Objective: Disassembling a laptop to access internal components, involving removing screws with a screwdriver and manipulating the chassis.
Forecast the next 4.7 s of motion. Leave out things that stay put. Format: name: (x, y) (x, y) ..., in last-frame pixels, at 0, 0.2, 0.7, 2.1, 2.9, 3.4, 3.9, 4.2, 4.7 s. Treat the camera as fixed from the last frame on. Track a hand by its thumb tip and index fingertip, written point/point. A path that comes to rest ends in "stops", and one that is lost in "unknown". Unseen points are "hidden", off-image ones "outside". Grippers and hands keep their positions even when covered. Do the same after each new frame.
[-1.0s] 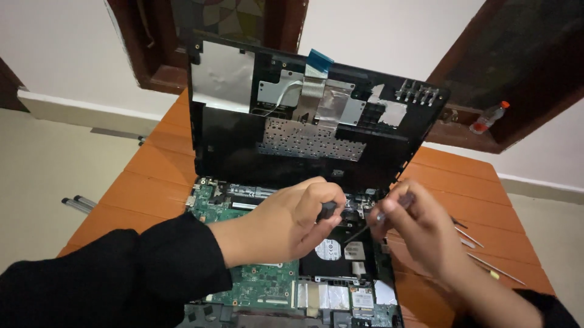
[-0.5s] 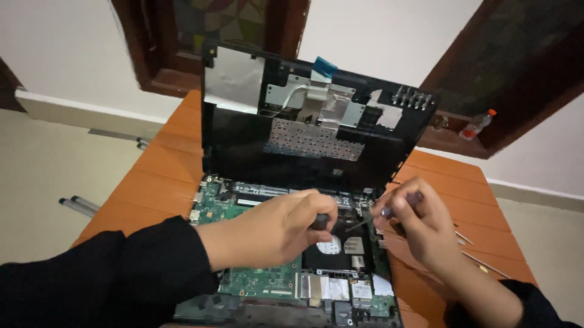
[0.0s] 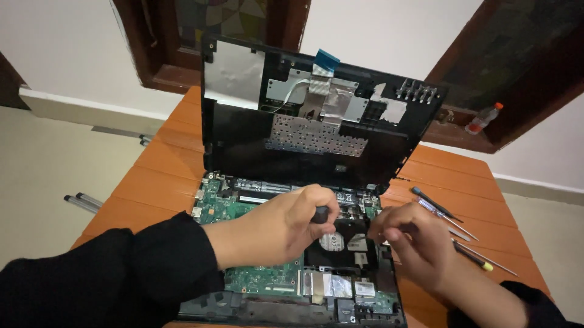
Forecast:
black-handled screwdriver: (318, 216) (318, 215) (318, 216) (317, 213) (325, 236) stops
small purple-handled screwdriver: (389, 231) (383, 238) (375, 237) (376, 219) (376, 257) (380, 254) (381, 226) (383, 228) (385, 231)
left hand: (330, 227)/(332, 211) (332, 226)/(331, 210) (328, 228)/(330, 211) (329, 226)/(330, 206) (339, 247)/(336, 235) (339, 242)/(336, 235) stops
right hand: (391, 232)/(386, 232) (376, 238)/(371, 238) (367, 239)/(362, 239) (383, 206)/(382, 214) (373, 257)/(367, 254) (389, 256)/(377, 251) (383, 216)/(381, 224) (398, 216)/(397, 222) (399, 216)/(395, 223)

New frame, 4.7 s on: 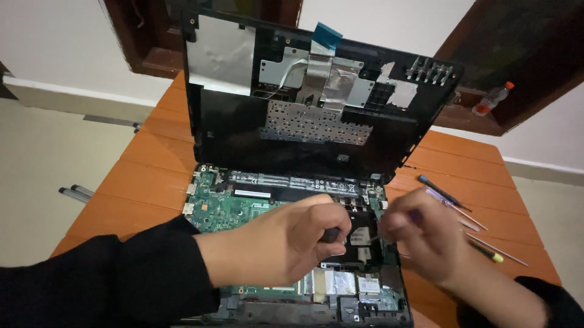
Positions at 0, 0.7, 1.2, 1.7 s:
small purple-handled screwdriver: (392, 229) (391, 227) (409, 233) (393, 223)
right hand: (407, 213)/(403, 219) (394, 221)/(392, 225) (423, 226)/(420, 228) (398, 213)/(397, 219)

